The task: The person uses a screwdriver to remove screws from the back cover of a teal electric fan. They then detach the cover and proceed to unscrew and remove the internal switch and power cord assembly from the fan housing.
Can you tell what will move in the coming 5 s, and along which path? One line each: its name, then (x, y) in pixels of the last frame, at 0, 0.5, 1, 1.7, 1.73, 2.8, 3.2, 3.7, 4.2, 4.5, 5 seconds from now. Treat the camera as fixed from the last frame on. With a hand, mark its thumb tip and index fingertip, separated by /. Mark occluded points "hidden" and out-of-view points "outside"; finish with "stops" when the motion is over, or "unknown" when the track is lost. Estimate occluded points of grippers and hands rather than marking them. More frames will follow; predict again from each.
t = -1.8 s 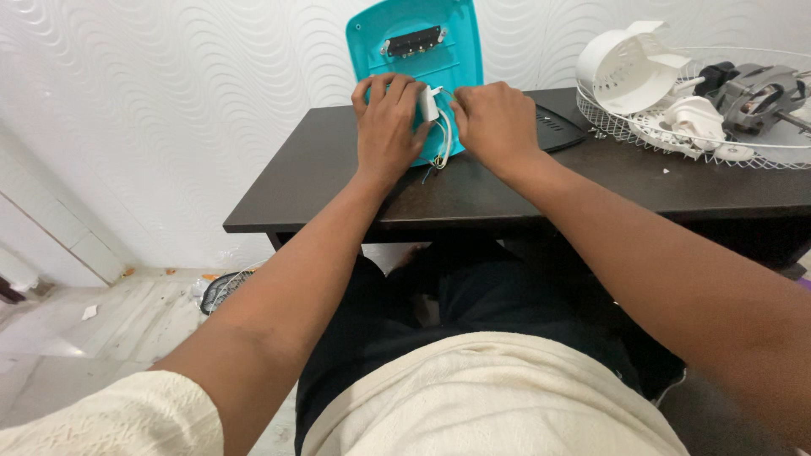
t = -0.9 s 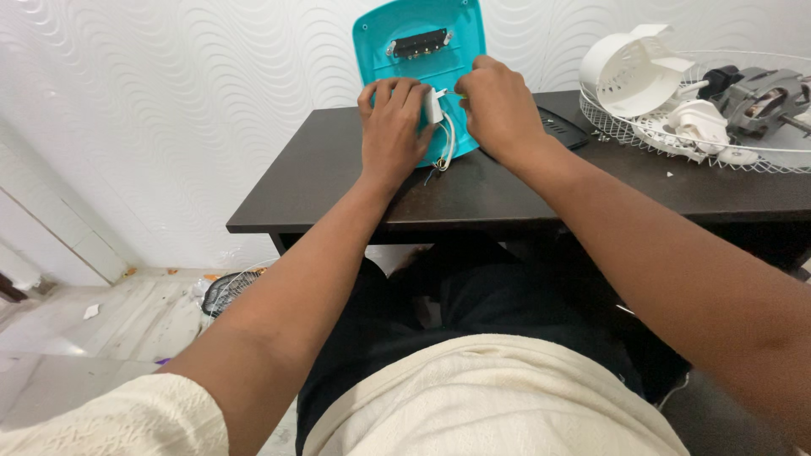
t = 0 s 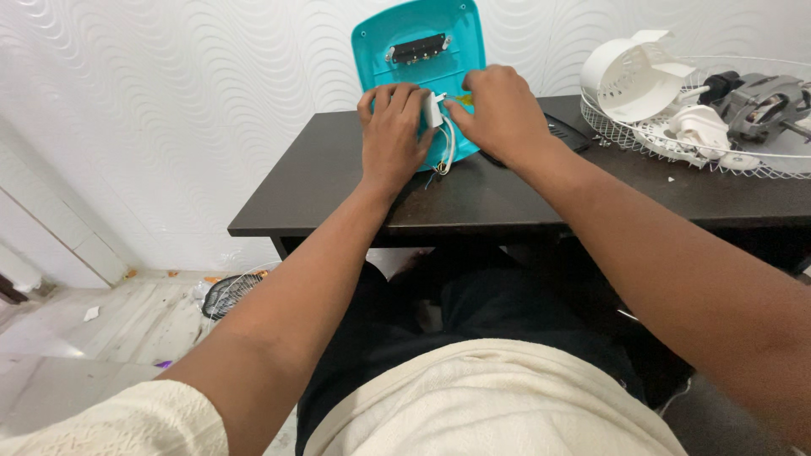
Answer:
yellow-handled screwdriver: (465, 100) (463, 96) (466, 95) (472, 101) (472, 100) (466, 94) (466, 94) (466, 93) (473, 94) (487, 99) (520, 114)
white cylindrical capacitor: (432, 110) (432, 110) (432, 109) (433, 111) (433, 110) (431, 109) (430, 109) (431, 111) (432, 109) (443, 112) (452, 120)
white cable with coloured wires: (451, 142) (451, 142) (451, 142) (451, 142) (451, 142) (451, 142) (451, 142) (451, 142) (451, 142) (452, 146) (444, 163)
left hand: (431, 132)/(426, 94) (431, 132)/(426, 94) (431, 131)/(425, 93) (433, 133)/(426, 95) (432, 133)/(426, 95) (433, 132)/(425, 93) (432, 133)/(424, 93) (434, 133)/(426, 93) (434, 133)/(427, 94) (442, 135)/(436, 96) (451, 143)/(449, 103)
right hand: (450, 103)/(467, 93) (453, 100)/(460, 89) (463, 105)/(464, 89) (456, 101)/(465, 98) (457, 103)/(463, 98) (454, 96)/(462, 80) (454, 98)/(465, 78) (462, 93)/(470, 91) (461, 95)/(463, 89) (480, 110)/(477, 92) (491, 122)/(495, 115)

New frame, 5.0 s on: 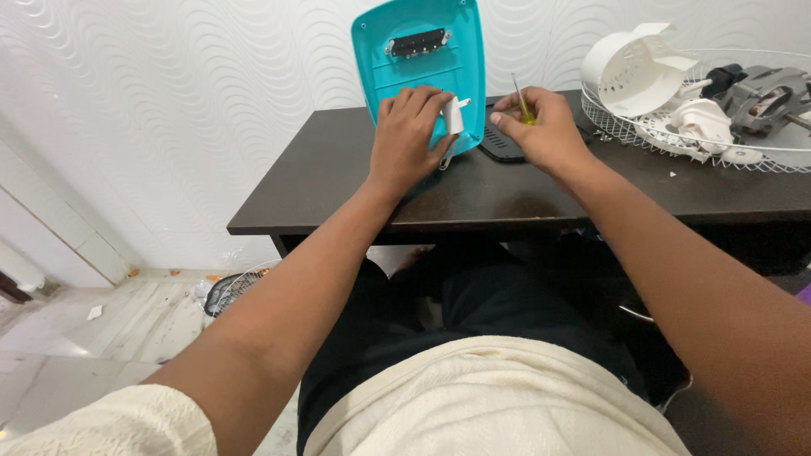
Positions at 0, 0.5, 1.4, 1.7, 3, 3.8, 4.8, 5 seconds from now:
yellow-handled screwdriver: (523, 109) (512, 109) (511, 105) (516, 106) (515, 112) (499, 107) (561, 128) (559, 129)
white cylindrical capacitor: (454, 115) (463, 123) (464, 128) (465, 128) (465, 133) (466, 133) (511, 119) (514, 127)
white cable with coloured wires: (446, 160) hidden hidden hidden hidden hidden (432, 112) (435, 110)
left hand: (453, 140)/(451, 98) (458, 147)/(466, 105) (458, 147)/(463, 110) (459, 147)/(465, 110) (454, 147)/(468, 115) (459, 149)/(466, 117) (511, 143)/(507, 98) (513, 150)/(508, 107)
right hand: (493, 117)/(497, 110) (476, 118)/(479, 114) (480, 121)/(488, 111) (482, 117)/(488, 112) (479, 135)/(483, 127) (483, 126)/(487, 117) (541, 146)/(540, 137) (541, 147)/(539, 139)

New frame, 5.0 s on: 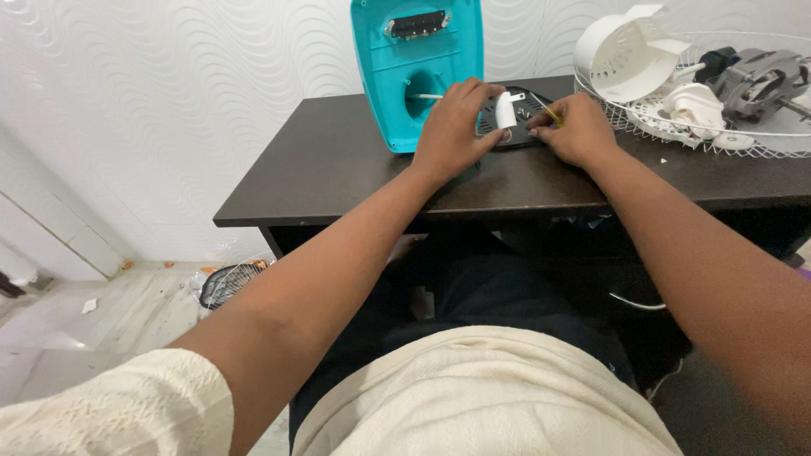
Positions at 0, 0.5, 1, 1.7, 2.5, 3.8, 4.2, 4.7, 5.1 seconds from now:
teal fan base housing: (418, 63) (418, 63) (422, 61) (359, 72) (379, 81) stops
yellow-handled screwdriver: (553, 115) (547, 114) (547, 111) (522, 126) (468, 96) (464, 119) (458, 100) (448, 104) (448, 104)
white cylindrical capacitor: (506, 110) (504, 117) (512, 122) (467, 145) stops
white cable with coloured wires: (427, 96) (433, 93) (418, 138) stops
left hand: (506, 136)/(500, 92) (504, 147)/(507, 79) (403, 91)/(350, 43) (310, 37)/(310, 21) (415, 118)/(413, 95) (412, 144)/(423, 132) (411, 143)/(425, 140) stops
right hand: (534, 134)/(533, 125) (512, 130)/(515, 100) (516, 123)/(517, 110) (491, 137)/(496, 132) (469, 101)/(482, 79) (448, 113)/(452, 110) (444, 103)/(456, 100) (446, 115)/(443, 109) (448, 116)/(446, 106)

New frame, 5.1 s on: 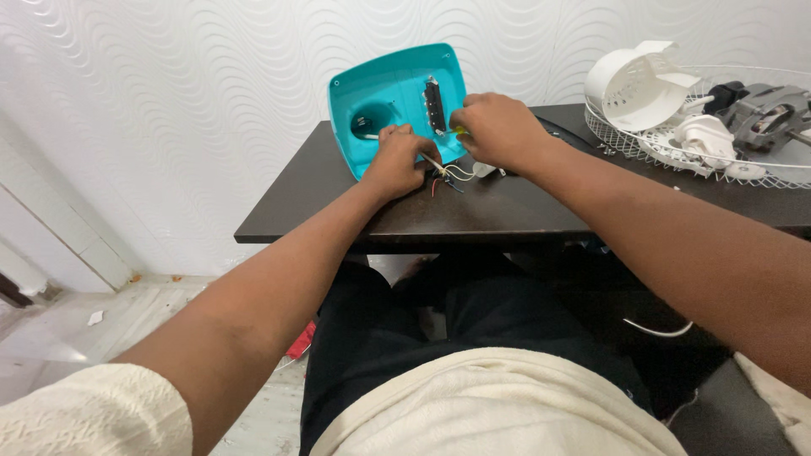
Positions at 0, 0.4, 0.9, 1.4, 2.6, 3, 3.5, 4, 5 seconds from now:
yellow-handled screwdriver: (461, 130) (460, 135) (456, 136) (454, 137) (464, 136) (464, 135) (471, 143) (470, 146) (462, 136)
left hand: (424, 170)/(437, 166) (424, 172)/(436, 168) (423, 173)/(435, 170) (425, 173)/(435, 172) (430, 173)/(435, 170) (428, 172)/(433, 169) (436, 166)/(434, 165) (442, 163)/(433, 163) (441, 156)/(435, 157)
right hand: (461, 142)/(459, 133) (455, 143)/(470, 142) (459, 147)/(458, 141) (461, 145)/(457, 139) (465, 141)/(457, 134) (456, 138)/(461, 134) (464, 138)/(467, 137) (464, 151)/(456, 144) (473, 135)/(471, 113)

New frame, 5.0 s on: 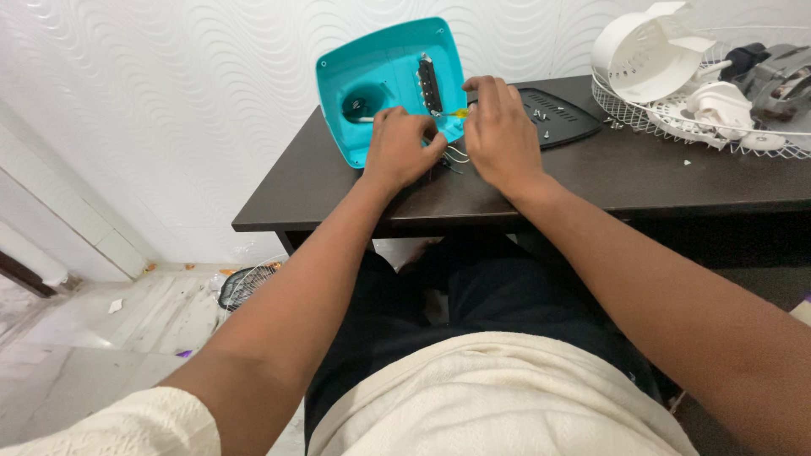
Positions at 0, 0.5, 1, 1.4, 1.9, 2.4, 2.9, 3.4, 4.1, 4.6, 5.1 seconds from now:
left hand: (440, 136)/(433, 137) (450, 103)/(465, 121) (456, 104)/(465, 117) (461, 103)/(471, 120) (458, 106)/(468, 116) (458, 109)/(468, 119) (460, 106)/(472, 119) (457, 109)/(467, 117) (455, 112)/(472, 120) stops
right hand: (473, 112)/(470, 88) (470, 120)/(473, 86) (464, 113)/(477, 110) (463, 123)/(465, 114) (462, 116)/(474, 109) (463, 122)/(474, 117) (462, 126)/(467, 115) (464, 115)/(477, 113) (460, 125)/(470, 117) (462, 122)/(473, 118) (463, 128)/(466, 113)

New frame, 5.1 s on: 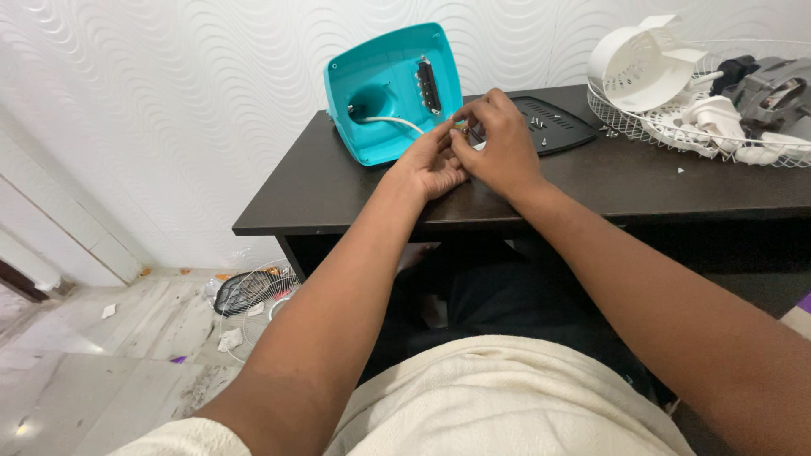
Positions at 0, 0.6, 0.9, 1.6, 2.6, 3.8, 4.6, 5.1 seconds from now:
yellow-handled screwdriver: (461, 128) (471, 98) (504, 80) (439, 108) (436, 115) (437, 115) (435, 118) (497, 85)
left hand: (451, 117)/(468, 121) (474, 126)/(472, 125) (458, 136)/(447, 127) (447, 160)/(438, 158) (427, 150)/(421, 149) (430, 151)/(425, 153) stops
right hand: (456, 134)/(459, 120) (465, 114)/(473, 107) (499, 98)/(497, 103) (430, 117)/(444, 113) (432, 124)/(437, 112) (432, 119)/(436, 111) (439, 124)/(434, 114) (483, 88)/(479, 85)

